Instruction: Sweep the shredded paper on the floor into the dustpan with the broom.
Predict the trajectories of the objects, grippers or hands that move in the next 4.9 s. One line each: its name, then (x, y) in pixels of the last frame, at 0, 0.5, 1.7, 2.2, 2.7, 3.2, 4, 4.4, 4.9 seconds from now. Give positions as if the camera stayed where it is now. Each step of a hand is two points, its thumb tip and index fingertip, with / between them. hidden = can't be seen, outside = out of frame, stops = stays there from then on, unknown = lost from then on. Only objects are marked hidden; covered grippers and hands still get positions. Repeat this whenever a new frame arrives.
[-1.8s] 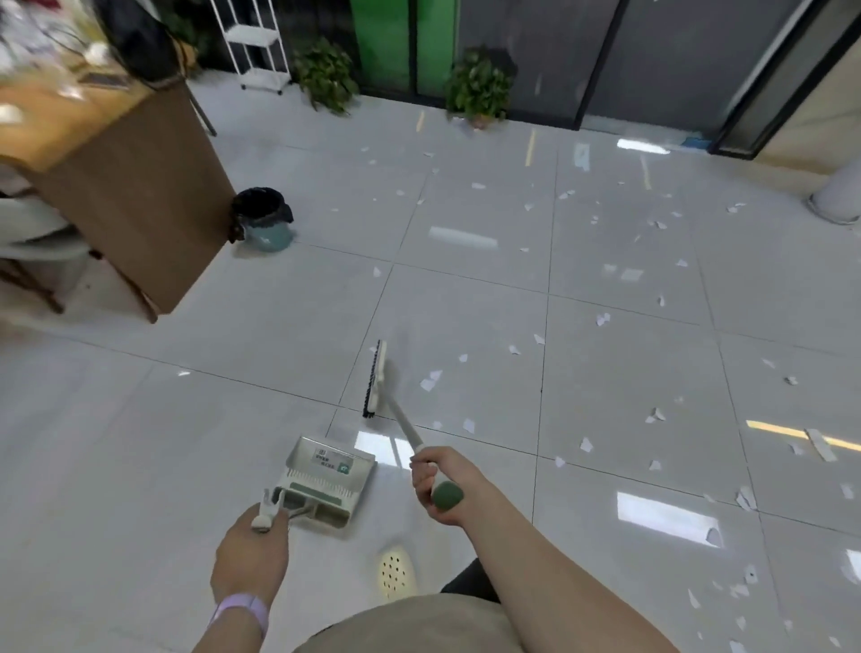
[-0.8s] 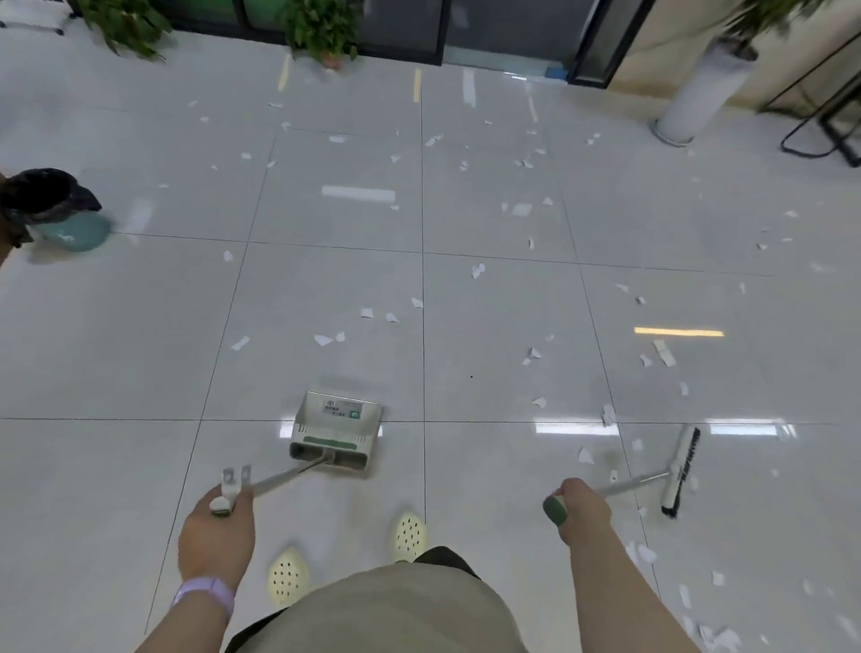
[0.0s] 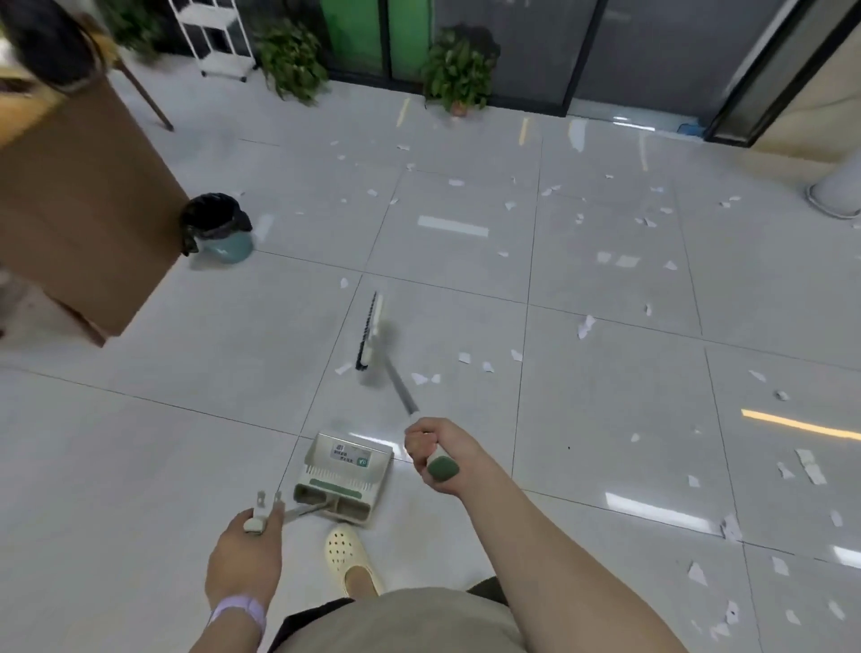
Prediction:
broom with green-tipped handle: (385, 358) (266, 351) (509, 232) (317, 195) (253, 188) (391, 150) (463, 105) (359, 57) (271, 32)
white long-handled dustpan: (343, 478) (216, 424) (450, 301) (288, 280) (221, 253) (304, 218) (389, 146) (327, 137) (255, 111)
left hand: (276, 500)/(276, 527) (156, 453)/(158, 472) (367, 308)/(350, 324) (244, 284)/(239, 302) (177, 266)/(169, 287) (270, 214)/(261, 234) (333, 148)/(329, 161) (288, 138)/(287, 151) (228, 116)/(228, 130)
right hand: (409, 440)/(431, 434) (287, 392)/(299, 389) (508, 295)/(513, 291) (354, 249)/(358, 242) (287, 215)/(295, 217) (391, 181)/(394, 177) (452, 125)/(455, 126) (370, 91)/(376, 94) (300, 67)/(314, 68)

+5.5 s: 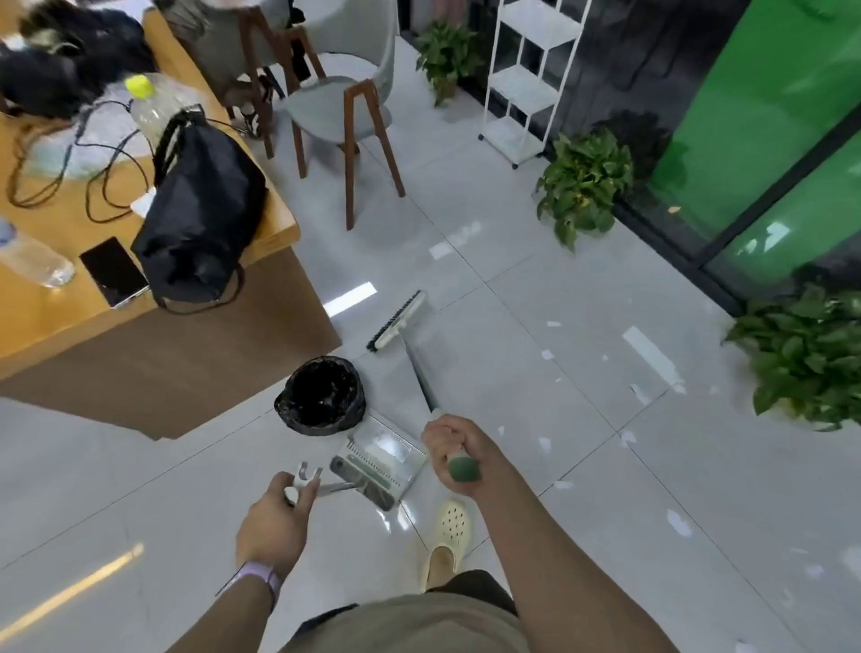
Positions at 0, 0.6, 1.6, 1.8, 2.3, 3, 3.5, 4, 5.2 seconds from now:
broom with green-tipped handle: (408, 343) (421, 325) (542, 436) (492, 406) (394, 383) (680, 554) (744, 549) (721, 531) (562, 239)
white long-handled dustpan: (379, 462) (402, 412) (408, 437) (390, 438) (372, 444) (447, 482) (540, 493) (604, 472) (477, 291)
left hand: (313, 477)/(300, 490) (331, 449)/(316, 459) (349, 450)/(342, 454) (322, 467)/(321, 459) (318, 463)/(317, 466) (385, 476)/(376, 476) (469, 471)/(447, 480) (535, 449)/(518, 440) (429, 295)/(423, 298)
right hand: (426, 432)/(451, 431) (454, 351)/(450, 355) (519, 494)/(527, 499) (469, 496)/(475, 498) (412, 471)/(410, 477) (684, 620)/(692, 628) (731, 606)/(757, 621) (714, 633)/(724, 639) (572, 291)/(578, 290)

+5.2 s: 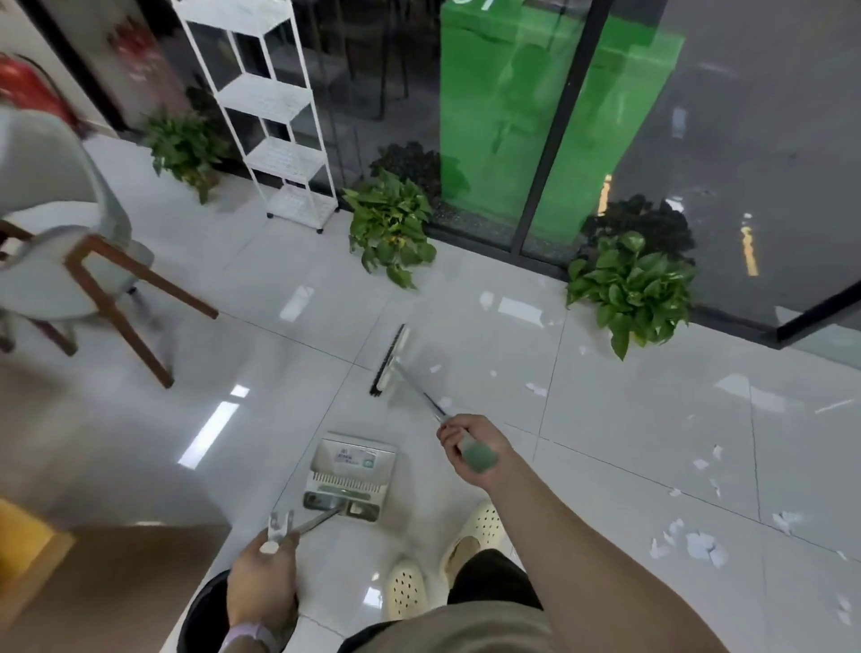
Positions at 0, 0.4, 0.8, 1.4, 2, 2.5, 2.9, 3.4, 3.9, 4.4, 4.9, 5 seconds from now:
broom with green-tipped handle: (406, 376) (480, 361) (620, 380) (683, 368) (466, 210) (539, 228) (638, 273) (723, 291) (574, 174) (545, 155) (586, 228) (609, 254)
white long-handled dustpan: (350, 478) (395, 425) (492, 387) (527, 353) (421, 267) (449, 245) (517, 254) (565, 233) (493, 199) (470, 164) (482, 169) (492, 173)
left hand: (296, 532)/(291, 531) (348, 463)/(343, 471) (448, 398)/(449, 407) (457, 354)/(455, 363) (384, 263)/(382, 281) (400, 238)/(392, 254) (477, 234)/(470, 243) (510, 218)/(504, 224) (459, 180)/(454, 188) (448, 156)/(445, 164) (472, 159)/(463, 168) (481, 164)/(472, 174)
right hand: (446, 427)/(451, 423) (521, 402)/(519, 402) (662, 427)/(662, 424) (632, 394)/(632, 389) (479, 247)/(485, 242) (553, 261)/(551, 261) (670, 329)/(671, 317) (675, 312)/(675, 309) (589, 188)/(589, 208) (551, 182)/(555, 181) (601, 259)/(599, 277) (599, 280)/(603, 285)

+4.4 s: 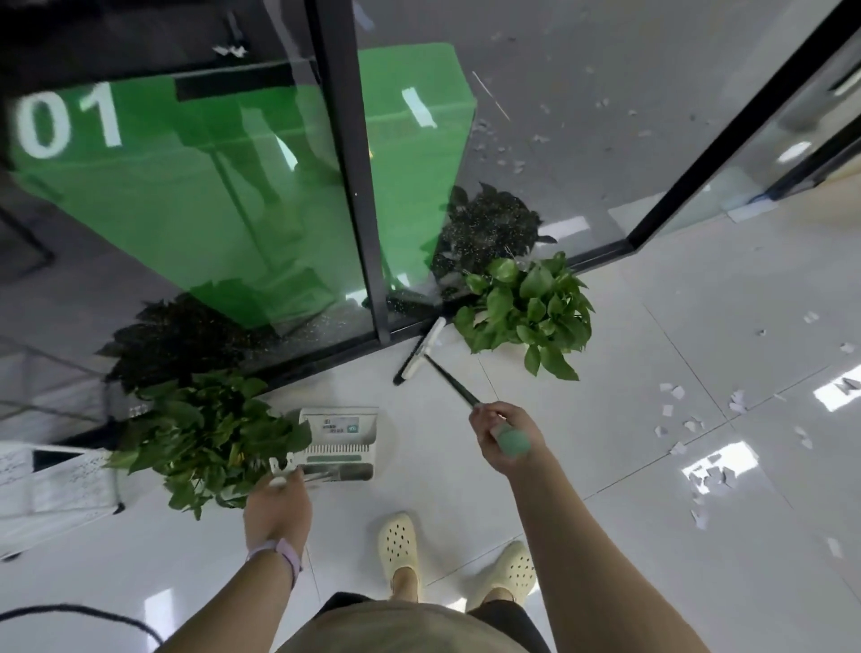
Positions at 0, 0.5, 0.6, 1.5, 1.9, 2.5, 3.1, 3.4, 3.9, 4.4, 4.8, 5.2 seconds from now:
broom with green-tipped handle: (436, 366) (564, 432) (623, 458) (619, 454) (642, 473) outside (674, 482) (620, 438) (836, 482) (824, 495) outside outside
white long-handled dustpan: (335, 444) (361, 441) (380, 438) (537, 487) (512, 504) (598, 515) (623, 523) (589, 471) (626, 442) (654, 484) (682, 615) outside
shredded white paper scraps: (706, 474) (706, 474) (706, 474) (706, 474) (706, 474) (706, 474) (706, 474) (706, 474) (706, 474) (706, 474) (706, 474) outside
left hand: (294, 472)/(299, 482) (337, 448)/(333, 465) (358, 447)/(353, 462) (498, 487)/(491, 495) (464, 509)/(457, 528) (543, 529)/(534, 539) (569, 522)/(564, 542) (515, 497)/(505, 510) (568, 426)/(568, 441) (609, 500)/(595, 516) (670, 628)/(648, 645) outside
right hand: (482, 412)/(490, 410) (658, 523)/(649, 518) (668, 541)/(666, 529) (666, 527)/(676, 532) (719, 560)/(694, 538) (835, 640)/outside (701, 557)/(715, 563) (649, 503)/(658, 502) (775, 554)/(783, 554) outside outside outside

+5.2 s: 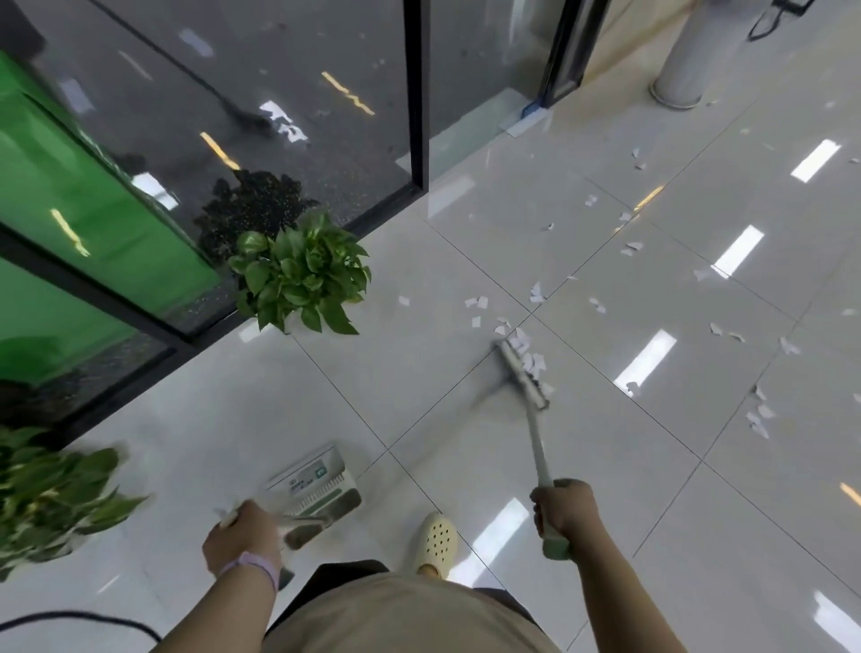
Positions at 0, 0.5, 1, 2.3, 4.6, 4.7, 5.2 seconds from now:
broom with green-tipped handle: (530, 401) (459, 325) (357, 250) (684, 186) (818, 155) (822, 165) (728, 224)
white long-handled dustpan: (309, 495) (367, 375) (308, 305) (547, 208) (596, 124) (646, 105) (714, 130)
shredded white paper scraps: (530, 359) (745, 310) stops
left hand: (252, 510)/(264, 527) (301, 415)/(305, 427) (255, 316)/(256, 332) (464, 205)/(463, 211) (571, 68)/(557, 72) (624, 56)/(607, 69) (679, 94)/(666, 92)
right hand: (541, 506)/(538, 508) (477, 395)/(480, 396) (389, 307)/(395, 301) (688, 227)/(685, 233) (764, 192)/(767, 196) (766, 196)/(764, 200) (635, 200)/(631, 200)

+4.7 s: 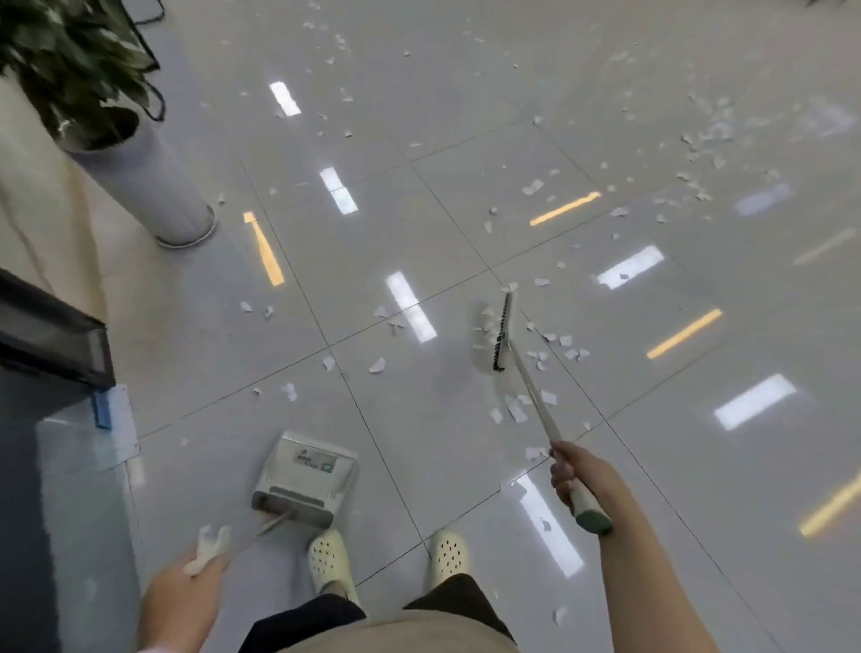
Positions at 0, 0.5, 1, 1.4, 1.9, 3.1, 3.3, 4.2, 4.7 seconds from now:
broom with green-tipped handle: (518, 361) (636, 594) outside (497, 585) (602, 436) (581, 588) (542, 453) (504, 183) (388, 297)
white long-handled dustpan: (305, 479) (398, 421) (391, 499) (396, 503) (409, 490) (470, 428) (448, 366) (390, 275) (354, 415)
shredded white paper scraps: (541, 350) (541, 350) (541, 350) (541, 350) (504, 350) (512, 216) stops
left hand: (214, 524)/(207, 526) (315, 435)/(303, 454) (326, 473)/(308, 489) (319, 480)/(306, 496) (342, 483)/(333, 494) (391, 431)/(384, 453) (375, 383)/(372, 397) (347, 331)/(341, 336) (352, 508)/(361, 529)
right hand: (547, 450)/(554, 458) outside outside (422, 608)/(435, 611) (588, 557)/(608, 568) (513, 614)/(523, 612) (516, 478)/(528, 478) (538, 251)/(545, 259) (489, 317)/(486, 313)

